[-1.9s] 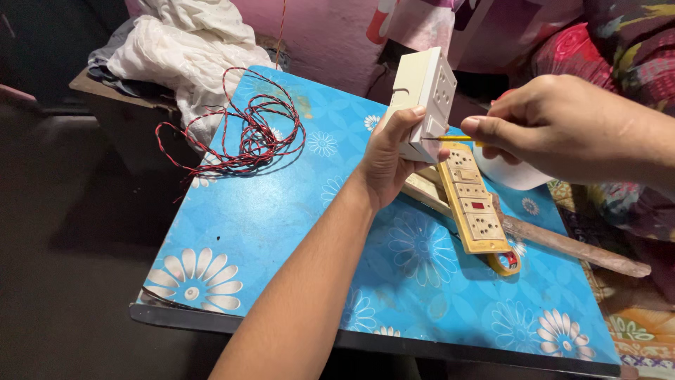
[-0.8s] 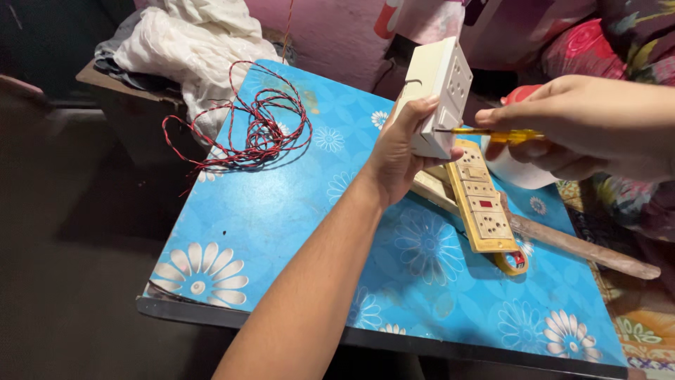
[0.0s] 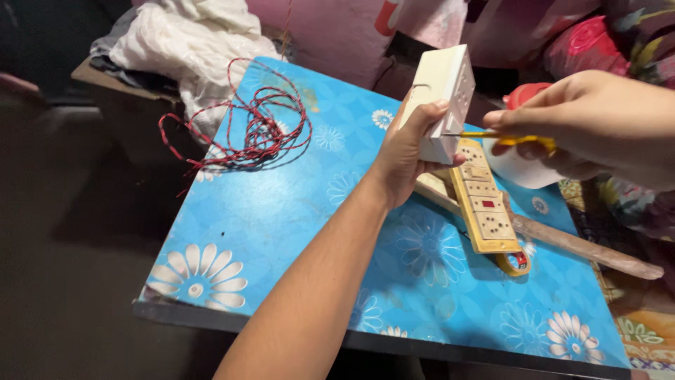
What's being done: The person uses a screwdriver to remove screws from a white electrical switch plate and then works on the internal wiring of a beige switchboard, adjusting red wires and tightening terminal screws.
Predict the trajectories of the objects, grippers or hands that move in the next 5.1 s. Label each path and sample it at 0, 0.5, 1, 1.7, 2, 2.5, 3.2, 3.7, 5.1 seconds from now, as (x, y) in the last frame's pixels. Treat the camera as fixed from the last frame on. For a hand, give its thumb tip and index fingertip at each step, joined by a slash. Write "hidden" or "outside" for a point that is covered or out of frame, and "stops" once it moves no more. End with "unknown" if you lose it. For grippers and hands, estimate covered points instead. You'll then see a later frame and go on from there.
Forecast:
white switch box with socket: (441, 102) (444, 103) (453, 110) (383, 65) (394, 82) (404, 96) (414, 104) (420, 108) (433, 119)
yellow screwdriver: (504, 137) (482, 131) (508, 151) (440, 199) (392, 221) (457, 163) (447, 159) (449, 160) (445, 167)
left hand: (440, 105)/(445, 92) (439, 102)/(445, 97) (453, 112)/(452, 88) (340, 67)/(382, 65) (351, 73)/(397, 82) (374, 76)/(407, 86) (379, 81)/(413, 96) (386, 88)/(419, 104) (399, 94)/(430, 115)
right hand: (490, 121)/(508, 154) (497, 150)/(514, 122) (487, 142)/(512, 170) (420, 207)/(420, 200) (379, 230)/(387, 223) (446, 176)/(439, 171) (432, 170)/(429, 161) (428, 169)/(432, 158) (425, 172)/(431, 168)

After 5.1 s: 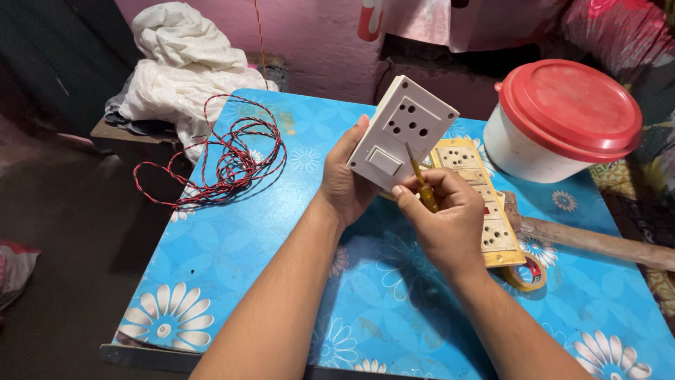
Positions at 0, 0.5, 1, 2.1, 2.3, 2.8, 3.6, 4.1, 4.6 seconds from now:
yellow screwdriver: (422, 184) (410, 193) (411, 185) (425, 179) (425, 181) (428, 176) (444, 164) (446, 169) (438, 159)
left hand: (357, 116)/(401, 129) (358, 116)/(397, 128) (354, 114)/(389, 122) (355, 113)/(397, 124) (356, 114)/(396, 124) (353, 114)/(396, 121) (360, 119)/(392, 123) (370, 119)/(395, 121) (352, 111)/(408, 111)
right hand: (399, 192)/(407, 186) (398, 199)/(403, 188) (397, 190)/(405, 186) (402, 186)/(410, 179) (401, 185)/(407, 182) (400, 181)/(407, 181) (448, 168)/(459, 161) (441, 169)/(454, 172) (471, 129)/(417, 154)

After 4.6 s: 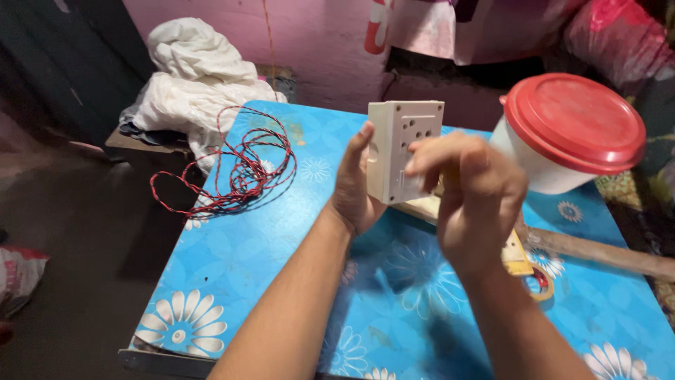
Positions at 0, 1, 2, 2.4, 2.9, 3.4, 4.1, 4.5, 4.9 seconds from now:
yellow screwdriver: (447, 174) (431, 177) (403, 177) (393, 179) (392, 178) (390, 174) (445, 170) (421, 177) (400, 179)
left hand: (363, 127)/(415, 127) (359, 133)/(415, 132) (377, 146)/(408, 131) (364, 140)/(408, 139) (366, 139)/(407, 140) (371, 140)/(401, 142) (358, 133)/(412, 136) (367, 138)/(411, 139) (370, 140)/(413, 143)
right hand: (478, 146)/(427, 169) (559, 206)/(499, 246) (457, 239)/(431, 254) (435, 246)/(415, 258) (425, 240)/(408, 254) (386, 236)/(386, 247) (548, 212)/(500, 241) (517, 227)/(473, 249) (449, 246)/(427, 261)

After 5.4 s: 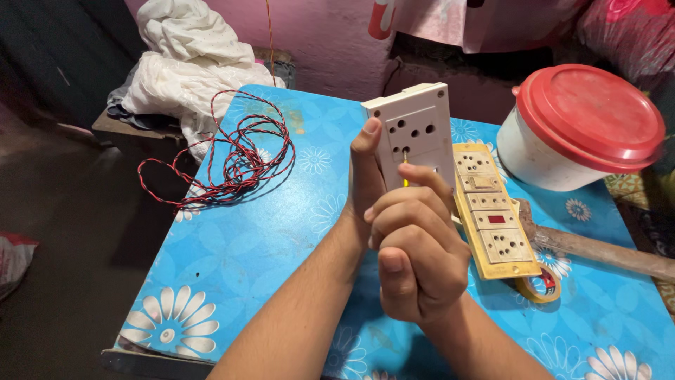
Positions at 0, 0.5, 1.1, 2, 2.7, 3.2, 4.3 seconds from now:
white switch box with socket: (413, 145) (392, 133) (372, 125) (378, 132) (384, 135) (390, 138) (380, 127)
yellow screwdriver: (406, 182) (467, 186) (421, 179) (400, 188) (447, 187) (490, 172) (384, 195)
left hand: (372, 123)/(418, 136) (345, 110)/(404, 104) (303, 100)/(385, 89) (317, 106)/(380, 93) (325, 105)/(390, 100) (332, 105)/(394, 104) (313, 109)/(373, 95)
right hand: (386, 241)/(384, 256) (447, 190)/(479, 182) (412, 183)/(447, 168) (385, 184)/(405, 178) (437, 197)/(475, 187) (483, 167)/(519, 170) (365, 193)/(377, 193)

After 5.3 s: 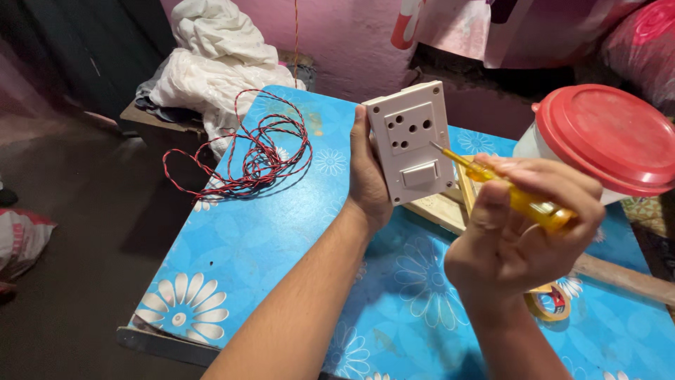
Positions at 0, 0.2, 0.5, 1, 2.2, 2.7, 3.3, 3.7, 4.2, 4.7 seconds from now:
yellow screwdriver: (501, 185) (513, 175) (519, 177) (462, 185) (425, 203) (416, 201) (418, 199) (415, 196) stops
left hand: (357, 111)/(415, 112) (358, 110)/(415, 112) (354, 112)/(413, 113) (357, 110)/(419, 112) (340, 117)/(413, 107) (341, 119)/(418, 106) (343, 121)/(417, 107) (346, 121)/(419, 107) (352, 121)/(399, 114) (342, 122)/(416, 118)
right hand: (494, 180)/(528, 180) (511, 175)/(543, 171) (525, 177)/(555, 172) (454, 186)/(486, 180) (405, 204)/(432, 206) (391, 199)/(411, 201) (396, 198)/(418, 200) (392, 199)/(409, 201) (400, 191)/(412, 195) (396, 193)/(419, 191)

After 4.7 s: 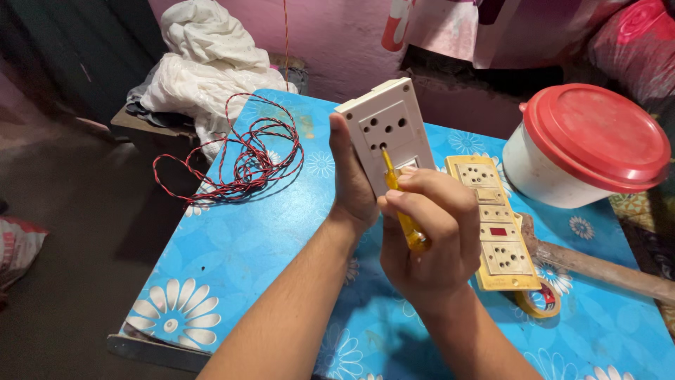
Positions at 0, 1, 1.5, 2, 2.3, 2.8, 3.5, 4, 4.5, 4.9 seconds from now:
white switch box with socket: (386, 140) (382, 142) (375, 135) (371, 133) (370, 132) (369, 133) (373, 134) stops
yellow screwdriver: (398, 194) (507, 152) (491, 149) (500, 149) (483, 157) (473, 159) (474, 159) (469, 160) (470, 160) (457, 169)
left hand: (326, 124)/(402, 118) (324, 117)/(409, 115) (314, 108)/(398, 108) (316, 107)/(384, 106) (313, 108)/(379, 105) (315, 108)/(381, 107) (320, 108)/(383, 109) (322, 108)/(385, 113) (322, 108)/(385, 115) (324, 109)/(382, 118)
right hand: (378, 195)/(400, 192) (494, 160)/(484, 148) (480, 151)/(463, 158) (530, 146)/(546, 125) (507, 156)/(527, 138) (487, 153)/(506, 141) (486, 151)/(507, 142) (475, 154)/(497, 143) (477, 150)/(499, 142) (466, 151)/(499, 159)

